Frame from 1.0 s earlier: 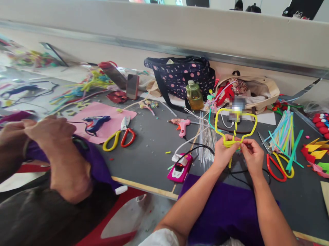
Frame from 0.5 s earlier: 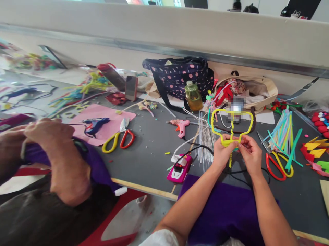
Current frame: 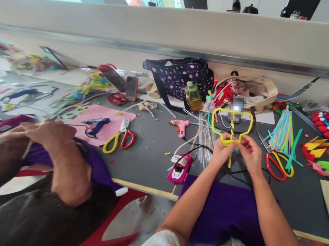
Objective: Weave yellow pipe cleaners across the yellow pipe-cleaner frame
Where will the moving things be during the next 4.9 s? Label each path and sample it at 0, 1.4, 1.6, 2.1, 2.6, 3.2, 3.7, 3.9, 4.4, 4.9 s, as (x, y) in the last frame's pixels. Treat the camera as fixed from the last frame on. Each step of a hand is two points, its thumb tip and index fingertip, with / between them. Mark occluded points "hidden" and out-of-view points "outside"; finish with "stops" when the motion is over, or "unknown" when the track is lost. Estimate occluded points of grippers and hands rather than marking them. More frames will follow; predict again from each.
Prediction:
yellow pipe-cleaner frame with woven band: (232, 133) (231, 133) (231, 133) (234, 133) (236, 134) (236, 135) (238, 136) (237, 136) (237, 136) (234, 136)
right hand: (238, 144)/(241, 137) (240, 143)/(239, 144) (241, 143)/(241, 145) (242, 142)/(243, 145) (244, 141)/(245, 144) (243, 142)/(244, 143) (245, 142)/(245, 143) (246, 143)/(245, 144) (249, 143)/(245, 144) (244, 145)/(242, 146)

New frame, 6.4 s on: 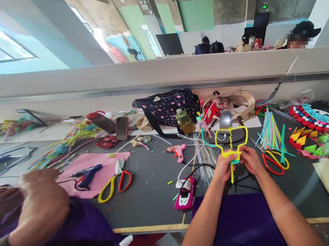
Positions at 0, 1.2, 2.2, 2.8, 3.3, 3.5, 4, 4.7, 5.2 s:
left hand: (237, 155)/(234, 155) (238, 155)/(235, 153) (236, 154)/(233, 152) (235, 154)/(233, 150) (237, 153)/(234, 151) (234, 153)/(232, 151) (235, 154)/(232, 151) (230, 151)/(231, 150) (230, 148)/(236, 147)

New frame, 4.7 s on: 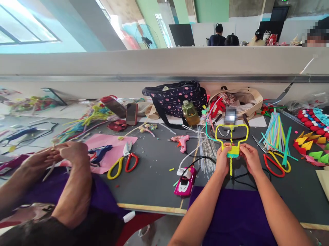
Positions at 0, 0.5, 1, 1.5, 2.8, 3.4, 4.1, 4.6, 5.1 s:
yellow pipe-cleaner frame with woven band: (231, 143) (237, 142) (232, 135) (229, 138) (233, 137) (236, 140) (239, 140) (238, 138) (237, 137)
left hand: (232, 147)/(232, 146) (232, 144)/(237, 144) (232, 145)/(233, 141) (227, 142)/(229, 145) (230, 143)/(232, 145) (233, 145)/(234, 148) stops
right hand: (240, 147)/(238, 149) (243, 147)/(244, 147) (236, 149)/(236, 146) (232, 152)/(232, 149) (235, 150)/(234, 148) (239, 146)/(239, 146) (240, 145)/(239, 145) (244, 143)/(241, 144) (239, 147)/(238, 147)

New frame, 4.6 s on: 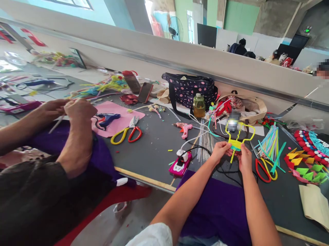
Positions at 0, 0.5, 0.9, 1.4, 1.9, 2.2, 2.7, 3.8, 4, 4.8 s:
yellow pipe-cleaner frame with woven band: (237, 139) (236, 137) (234, 135) (231, 137) (235, 141) (235, 141) (233, 141) (236, 141) (233, 139) (225, 142)
left hand: (232, 144)/(231, 148) (231, 143)/(231, 147) (229, 141)/(230, 145) (231, 144)/(232, 144) (233, 145)/(234, 149) (230, 141)/(228, 147) (230, 142)/(225, 149) (226, 142)/(225, 141) (229, 145)/(232, 143) (228, 147)/(229, 150)
right hand: (241, 144)/(238, 145) (236, 146)/(234, 147) (231, 149)/(232, 150) (237, 146)/(236, 147) (238, 146)/(238, 148) (238, 145)/(237, 148) (238, 147)/(237, 149) (240, 147)/(240, 150) (238, 148)/(237, 149) (232, 150)/(230, 151)

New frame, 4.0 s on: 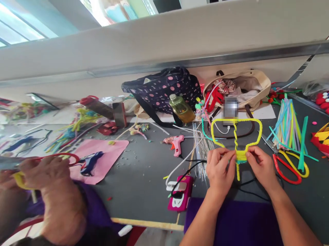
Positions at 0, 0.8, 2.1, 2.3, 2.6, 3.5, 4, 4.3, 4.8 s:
yellow pipe-cleaner frame with woven band: (236, 144) (226, 151) (227, 153) (227, 153) (227, 153) (227, 153) (226, 152) (224, 153) (224, 154)
left hand: (233, 157)/(235, 153) (232, 158)/(235, 161) (235, 158)/(238, 161) (235, 159)/(238, 161) (236, 159)/(238, 161) (236, 159)/(238, 161) (234, 158)/(237, 160) (232, 160)/(236, 162) (235, 161)/(237, 165)
right hand: (247, 154)/(246, 156) (238, 159)/(238, 160) (240, 158)/(239, 161) (239, 159)/(238, 161) (239, 159)/(238, 162) (239, 159)/(239, 163) (239, 159)/(238, 162) (238, 159)/(237, 160) (240, 160)/(240, 163)

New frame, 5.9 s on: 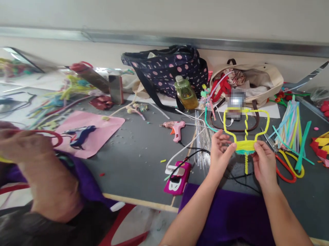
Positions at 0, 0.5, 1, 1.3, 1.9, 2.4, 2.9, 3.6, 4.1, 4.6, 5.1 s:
left hand: (235, 144)/(228, 135) (242, 147)/(242, 148) (237, 143)/(236, 148) (236, 142)/(238, 144) (241, 146)/(243, 145) (247, 153)/(244, 146) (246, 151)/(244, 145) (251, 158)/(249, 152) (242, 145)/(244, 146) (241, 146)/(244, 147) (243, 147)/(244, 149)
right hand: (255, 144)/(253, 145) (252, 144)/(251, 144) (247, 146)/(246, 147) (248, 146)/(247, 146) (252, 144)/(250, 145) (252, 144)/(250, 143) (251, 144)/(250, 143) (248, 146)/(246, 145) (250, 145)/(247, 151) (249, 146)/(248, 151) (247, 147)/(244, 148)

